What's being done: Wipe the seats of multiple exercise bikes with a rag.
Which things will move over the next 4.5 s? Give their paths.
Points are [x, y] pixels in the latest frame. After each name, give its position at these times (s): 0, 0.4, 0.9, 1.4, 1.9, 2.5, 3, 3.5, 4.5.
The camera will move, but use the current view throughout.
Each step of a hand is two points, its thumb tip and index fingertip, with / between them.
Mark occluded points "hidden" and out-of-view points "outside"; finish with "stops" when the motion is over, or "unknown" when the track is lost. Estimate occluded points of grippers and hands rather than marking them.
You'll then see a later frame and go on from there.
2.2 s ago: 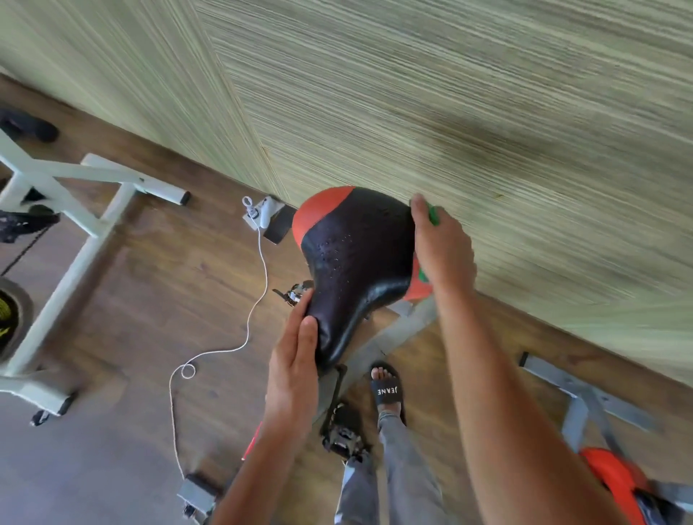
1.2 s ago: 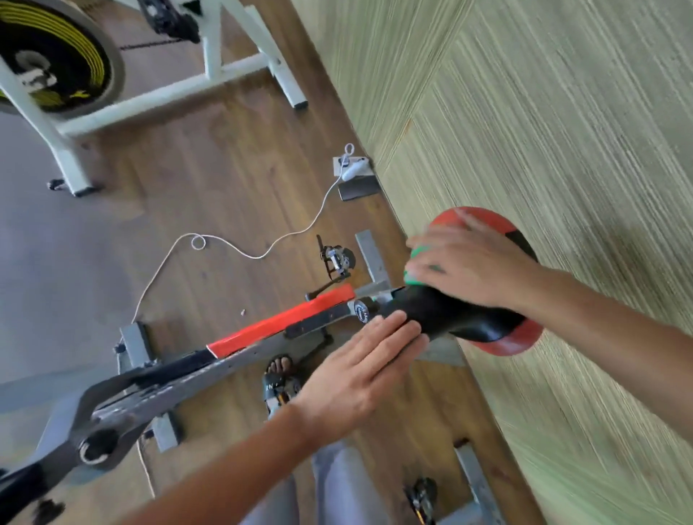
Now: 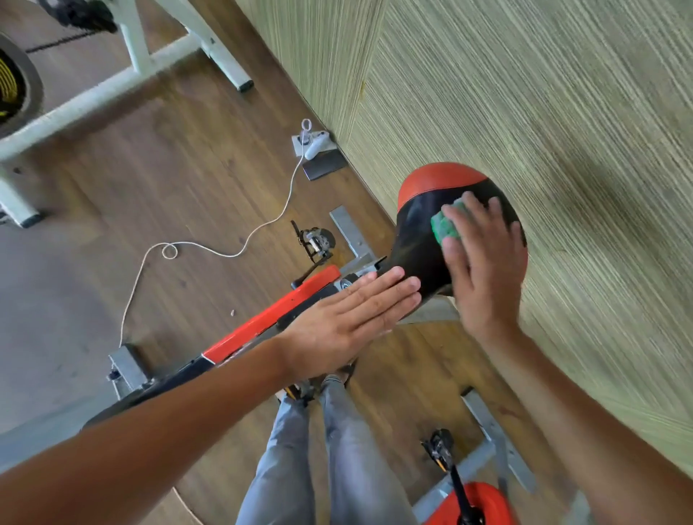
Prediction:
green checkered rag: [446, 224] [409, 254] [448, 201] [412, 205] [471, 235] [479, 230] [493, 236] [507, 266] [437, 263]
left hand: [386, 311]/[408, 282] [347, 311]/[404, 289] [416, 299]/[439, 273] [421, 295]/[446, 273] [421, 295]/[443, 267] [474, 201]/[481, 174] [477, 199]/[485, 172] [480, 203]/[481, 172] [450, 182]/[455, 173]
right hand: [455, 232]/[450, 206] [418, 263]/[410, 233] [457, 206]/[452, 179] [421, 201]/[403, 188] [474, 248]/[475, 216] [472, 241]/[487, 217] [507, 182]/[488, 210] [550, 243]/[514, 249] [418, 269]/[453, 248]

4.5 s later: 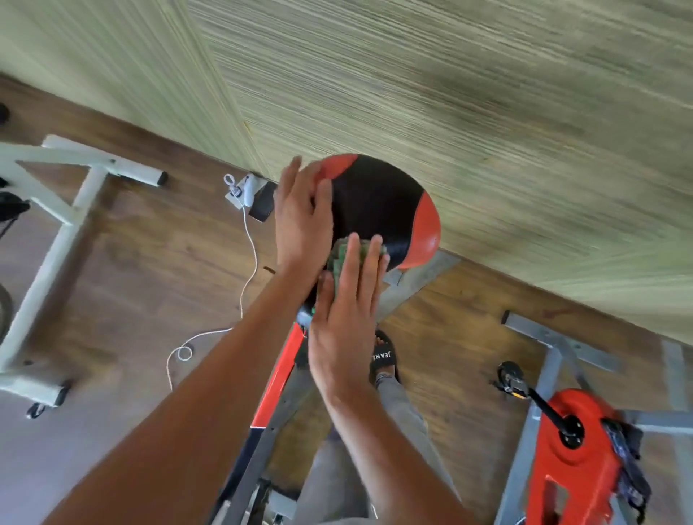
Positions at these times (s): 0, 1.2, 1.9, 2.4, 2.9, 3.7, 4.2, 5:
green checkered rag: [346, 257] [348, 231] [336, 172] [341, 182] [326, 249] hidden hidden hidden
left hand: [320, 183]/[325, 169] [302, 201]/[308, 218] [294, 147]/[311, 168] [344, 125]/[341, 164] [341, 235]/[321, 262] unknown
right hand: [331, 272]/[354, 235] [352, 207]/[333, 181] [366, 187]/[355, 173] [359, 197]/[351, 183] [359, 197]/[353, 187] unknown

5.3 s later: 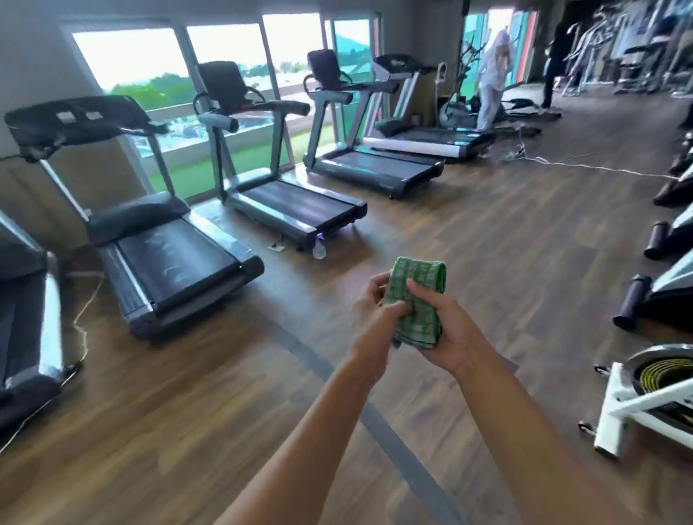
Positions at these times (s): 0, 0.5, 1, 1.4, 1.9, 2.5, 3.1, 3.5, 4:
green checkered rag: [417, 302] [470, 245] [648, 259] outside outside outside outside outside outside
left hand: [409, 307]/[404, 278] [472, 251]/[470, 243] [618, 249]/[639, 257] outside outside outside outside outside outside
right hand: [405, 285]/[387, 288] [499, 231]/[457, 230] outside/[652, 242] outside outside outside outside outside outside

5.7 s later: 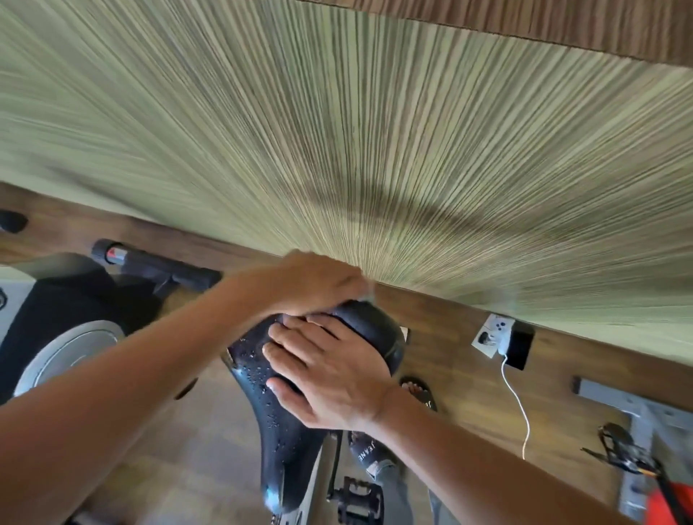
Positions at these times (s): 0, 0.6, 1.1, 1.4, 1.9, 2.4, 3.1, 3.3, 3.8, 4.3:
green checkered rag: hidden [224, 361] [272, 396] [378, 344] [398, 325] [334, 406] [267, 367] [260, 355] [284, 375] [253, 320]
left hand: [367, 278]/[351, 291] [239, 356]/[220, 358] [270, 383]/[282, 354] [347, 320]/[322, 314] [299, 300]/[305, 274] [293, 320]/[301, 282] [221, 299]/[254, 298] [220, 298]/[254, 295] [316, 475]/[256, 424] [308, 497]/[321, 457]
right hand: [275, 375]/[277, 344] [283, 358]/[281, 345] [285, 327]/[262, 329] [371, 310]/[332, 299] [387, 323]/[392, 305] [305, 419]/[362, 391] [254, 385]/[252, 335] [240, 371]/[241, 323] [270, 396]/[263, 349] [258, 333]/[244, 297]

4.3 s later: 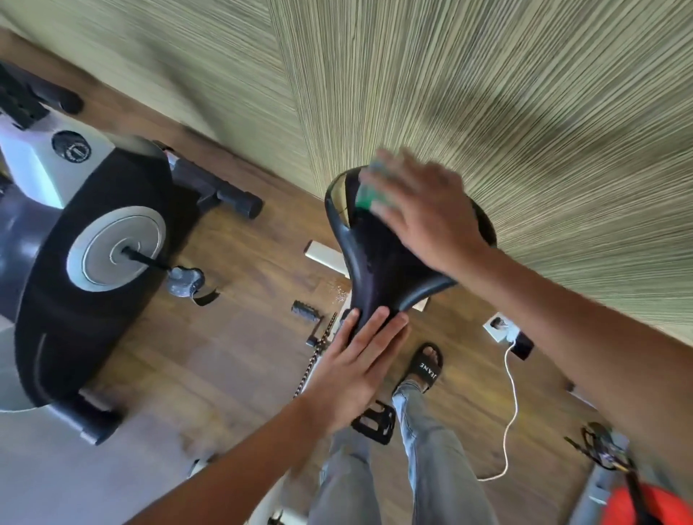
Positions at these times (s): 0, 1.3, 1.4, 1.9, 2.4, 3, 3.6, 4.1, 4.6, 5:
green checkered rag: [374, 189] [335, 184] [320, 187] [479, 251] [363, 307] [345, 246] [372, 266] [352, 333] [375, 276] outside
left hand: [376, 359]/[401, 324] [369, 361]/[397, 339] [369, 359]/[397, 338] [358, 242]/[364, 207] [365, 194]/[367, 168] [335, 157]/[355, 158] [338, 163]/[358, 175] [341, 166]/[355, 177] [294, 202]/[301, 197] unknown
right hand: [378, 200]/[370, 168] [314, 227]/[329, 225] [317, 173]/[341, 189] [457, 254]/[494, 250] [342, 320]/[356, 280] [358, 255]/[340, 219] [386, 283]/[374, 249] [360, 363]/[332, 327] [374, 237]/[339, 233] [118, 456]/outside

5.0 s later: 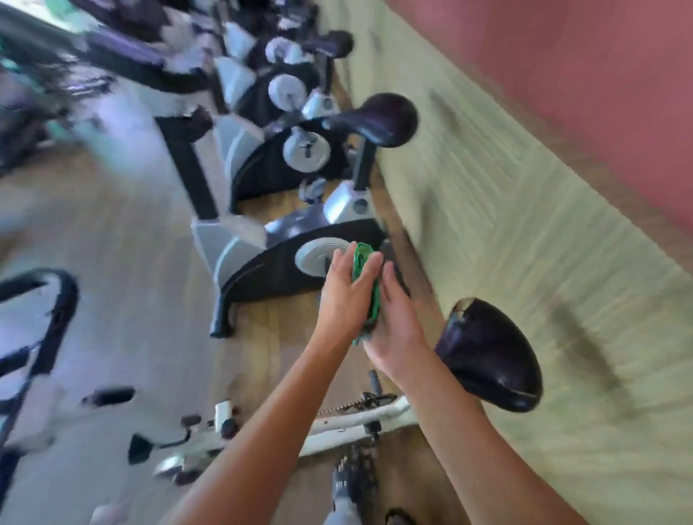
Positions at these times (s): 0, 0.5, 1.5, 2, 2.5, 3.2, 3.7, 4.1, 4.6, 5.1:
green checkered rag: [366, 287] outside hidden hidden hidden outside outside outside outside outside
left hand: [380, 251]/[379, 256] outside unknown
right hand: [386, 265]/[352, 261] outside unknown

